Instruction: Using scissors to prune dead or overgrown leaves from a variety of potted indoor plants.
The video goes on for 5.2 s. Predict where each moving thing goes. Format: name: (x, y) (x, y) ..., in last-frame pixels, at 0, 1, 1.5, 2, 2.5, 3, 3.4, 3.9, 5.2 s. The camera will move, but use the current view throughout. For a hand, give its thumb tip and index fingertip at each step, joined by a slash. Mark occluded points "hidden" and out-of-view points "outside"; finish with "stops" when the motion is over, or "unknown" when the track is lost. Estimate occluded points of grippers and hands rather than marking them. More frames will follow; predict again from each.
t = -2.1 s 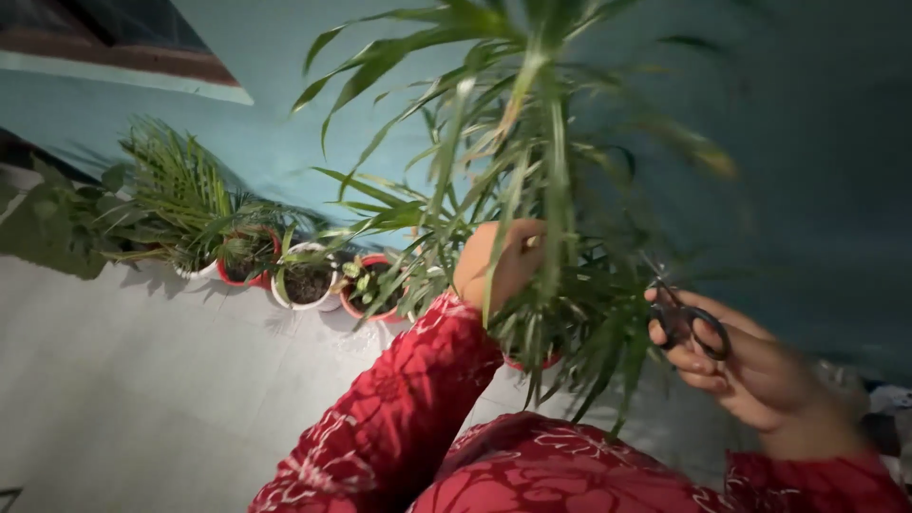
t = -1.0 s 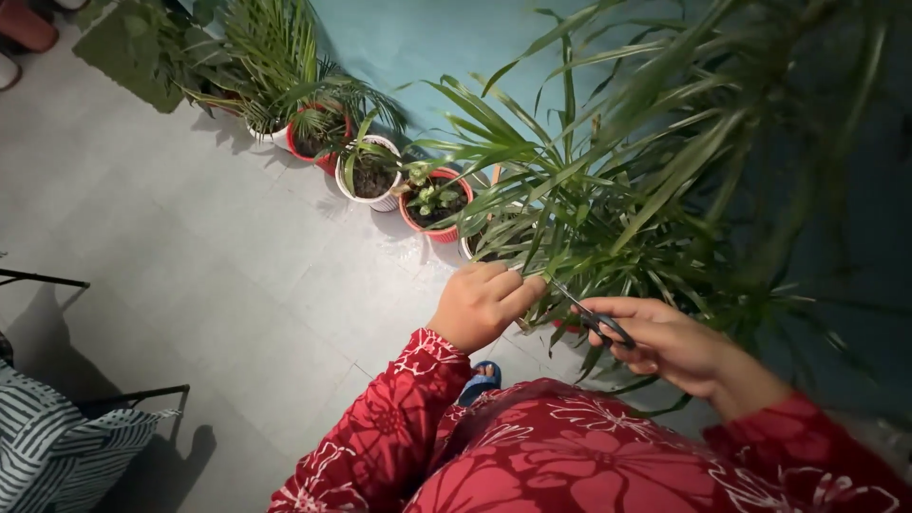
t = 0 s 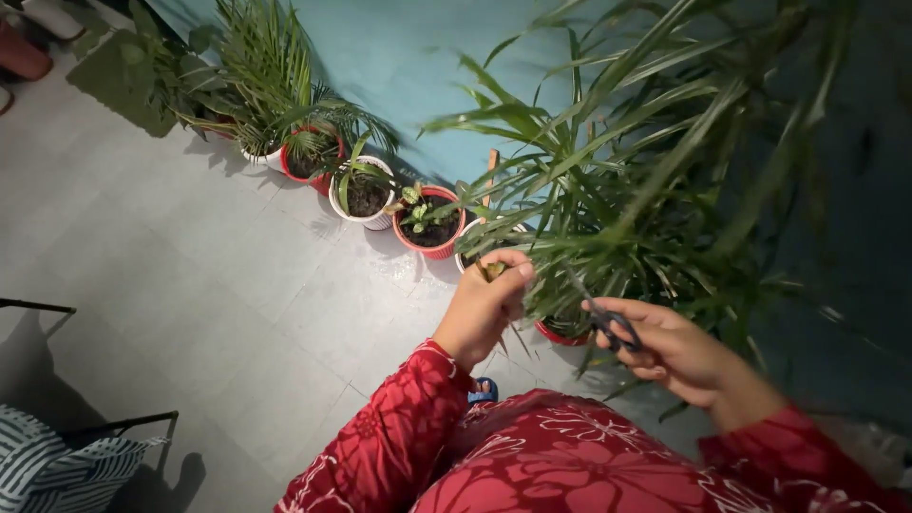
black-handled scissors: (601, 316) (639, 324) (716, 370) (810, 365) (710, 373) (624, 334) (610, 340) (602, 343) (732, 397)
bunch of dry leaf clippings: (494, 272) (542, 268) hidden hidden hidden hidden hidden hidden hidden
left hand: (524, 269)/(526, 270) (530, 231)/(551, 255) (622, 262)/(635, 278) (650, 286)/(660, 288) (583, 295)/(584, 297) (569, 316)/(573, 317) (567, 319)/(571, 325) (567, 319)/(573, 322) (603, 276)/(595, 280)
right hand: (618, 323)/(592, 307) (662, 330)/(622, 308) (741, 375)/(697, 345) (849, 384)/(783, 350) (746, 393)/(690, 362) (639, 342)/(614, 330) (621, 343)/(603, 333) (611, 348)/(594, 335) (770, 415)/(707, 387)

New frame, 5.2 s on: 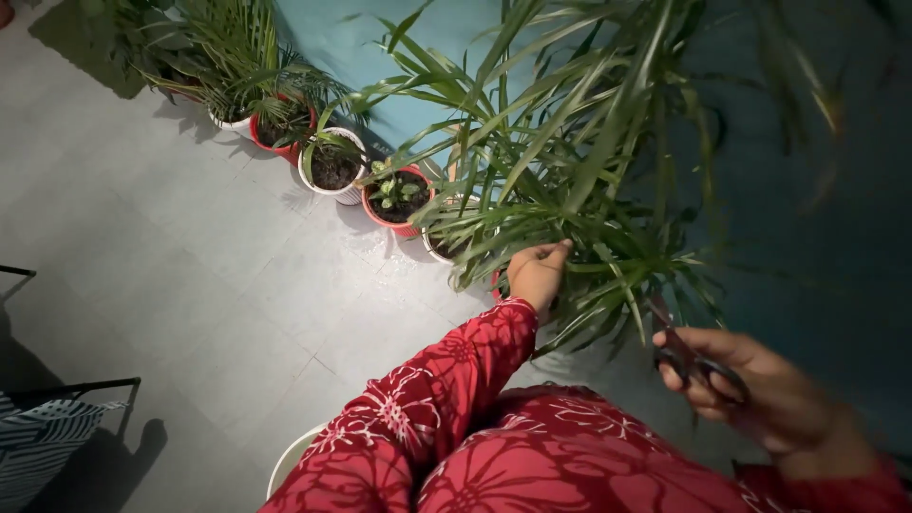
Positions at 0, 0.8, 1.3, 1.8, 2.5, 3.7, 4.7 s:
black-handled scissors: (681, 352) (546, 322) (521, 310) (519, 312) (627, 301) (609, 367) (594, 372)
bunch of dry leaf clippings: hidden hidden (459, 336) (463, 337) (478, 319) (503, 324) (542, 342)
left hand: (567, 242)/(560, 248) (467, 276)/(463, 273) (472, 280)/(477, 286) (473, 281)/(478, 283) (474, 289)/(476, 306) (520, 323)/(509, 308) (544, 325)/(546, 318)
right hand: (714, 366)/(660, 345) (554, 328)/(530, 313) (528, 313)/(514, 304) (524, 315)/(508, 303) (644, 311)/(613, 297) (619, 386)/(598, 353) (603, 387)/(587, 359)

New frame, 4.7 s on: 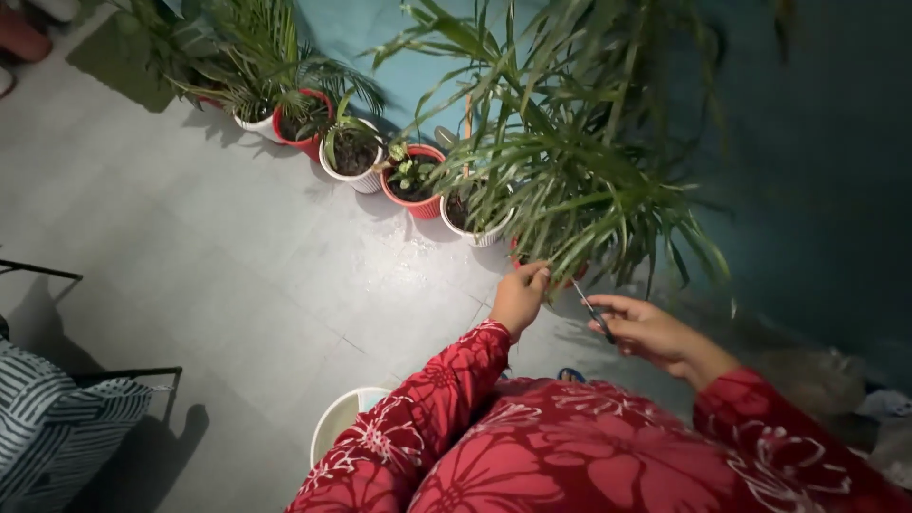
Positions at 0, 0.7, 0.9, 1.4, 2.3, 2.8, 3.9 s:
black-handled scissors: (594, 312) (547, 303) (552, 306) (593, 309) (598, 327) (566, 319) (568, 318)
bunch of dry leaf clippings: (543, 289) (511, 304) (511, 305) (510, 300) (520, 297) (524, 303) (522, 310)
left hand: (544, 272)/(546, 267) (511, 282)/(514, 278) (513, 282)/(515, 279) (507, 283)/(513, 283) (530, 285)/(531, 286) (534, 289)/(541, 293) (528, 295)/(536, 299)
right hand: (602, 323)/(587, 302) (557, 311)/(540, 295) (558, 312)/(541, 297) (602, 316)/(587, 304) (609, 332)/(594, 318) (574, 325)/(560, 310) (575, 324)/(561, 311)

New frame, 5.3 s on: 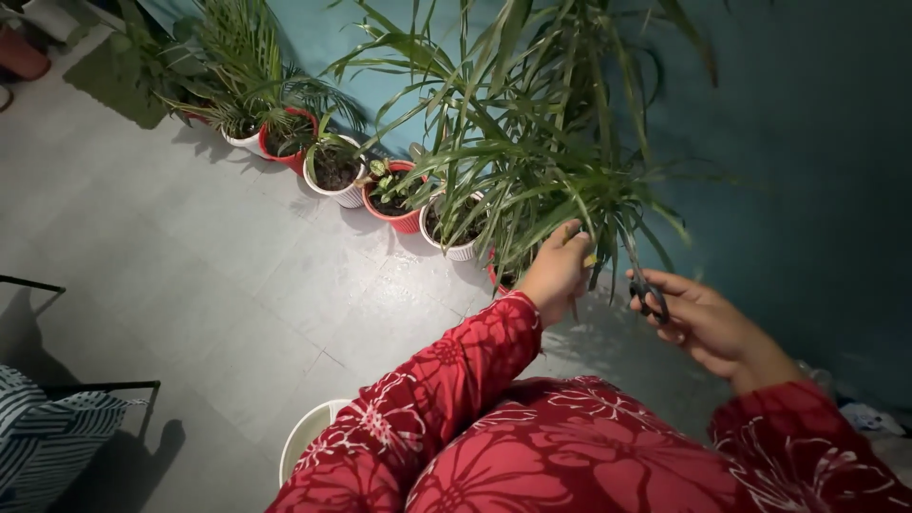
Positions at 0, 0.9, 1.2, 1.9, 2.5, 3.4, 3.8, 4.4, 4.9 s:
black-handled scissors: (641, 285) (600, 292) (589, 296) (586, 299) (613, 309) (765, 262) (701, 238) (666, 235) (661, 226)
bunch of dry leaf clippings: (586, 262) (558, 288) (552, 298) (551, 301) (541, 290) (614, 205) (628, 213) (602, 233) (604, 238)
left hand: (583, 236)/(585, 222) (559, 263)/(567, 267) (549, 273)/(558, 278) (550, 276)/(557, 279) (537, 256)/(540, 275) (622, 182)/(621, 172) (639, 190)/(631, 204) (615, 217)/(624, 226) (618, 218)/(624, 224)
right hand: (657, 295)/(636, 276) (619, 293)/(600, 284) (603, 298)/(584, 289) (600, 305)/(580, 292) (624, 318)/(605, 301) (782, 271)/(745, 254) (719, 248)/(694, 230) (676, 240)/(644, 225) (662, 235)/(639, 224)

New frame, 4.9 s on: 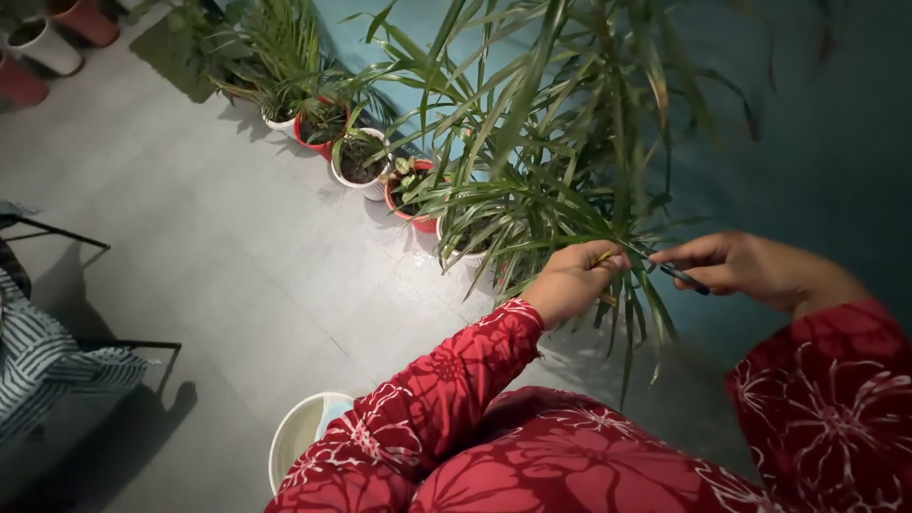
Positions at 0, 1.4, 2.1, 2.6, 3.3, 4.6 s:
black-handled scissors: (673, 271) (708, 295) (623, 255) (523, 277) (399, 215) (475, 136)
bunch of dry leaf clippings: (606, 278) (577, 260) (520, 217) (423, 180) hidden (493, 106)
left hand: (622, 260)/(629, 265) (590, 246)/(602, 260) (541, 209)/(547, 226) (453, 164)/(433, 179) (524, 89)/(532, 101) (505, 100)/(509, 113)
right hand: (671, 281)/(651, 264) (708, 294)/(701, 282) (614, 257)/(621, 250) (512, 280)/(524, 270) (381, 209)/(411, 217) (467, 139)/(472, 139)

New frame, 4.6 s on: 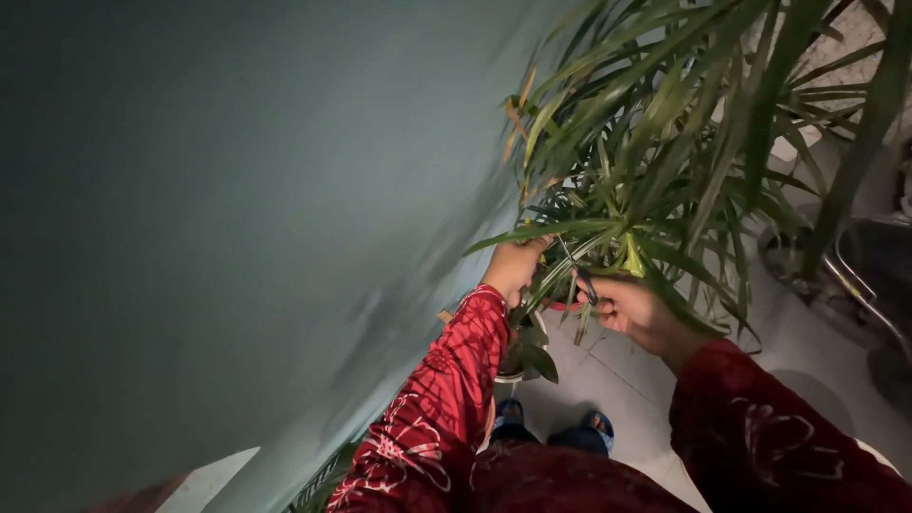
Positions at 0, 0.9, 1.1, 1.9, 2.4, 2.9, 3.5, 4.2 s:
black-handled scissors: (579, 275) (586, 281) (573, 284) (581, 230) (580, 239) (580, 240) (564, 233) (556, 202)
bunch of dry leaf clippings: (540, 256) (517, 228) (514, 213) (538, 207) (538, 209) (518, 202) (513, 177) (506, 144)
left hand: (546, 238)/(550, 241) (541, 222)/(535, 236) (537, 206)/(530, 208) (539, 204)/(544, 208) (543, 207)/(545, 210) (537, 193)/(535, 207) (498, 163)/(507, 177) (504, 136)/(490, 112)
right hand: (587, 281)/(577, 282) (592, 282)/(579, 281) (579, 279)/(562, 283) (584, 228)/(577, 235) (582, 233)/(580, 242) (579, 235)/(569, 231) (574, 244)/(560, 233) (556, 210)/(549, 211)

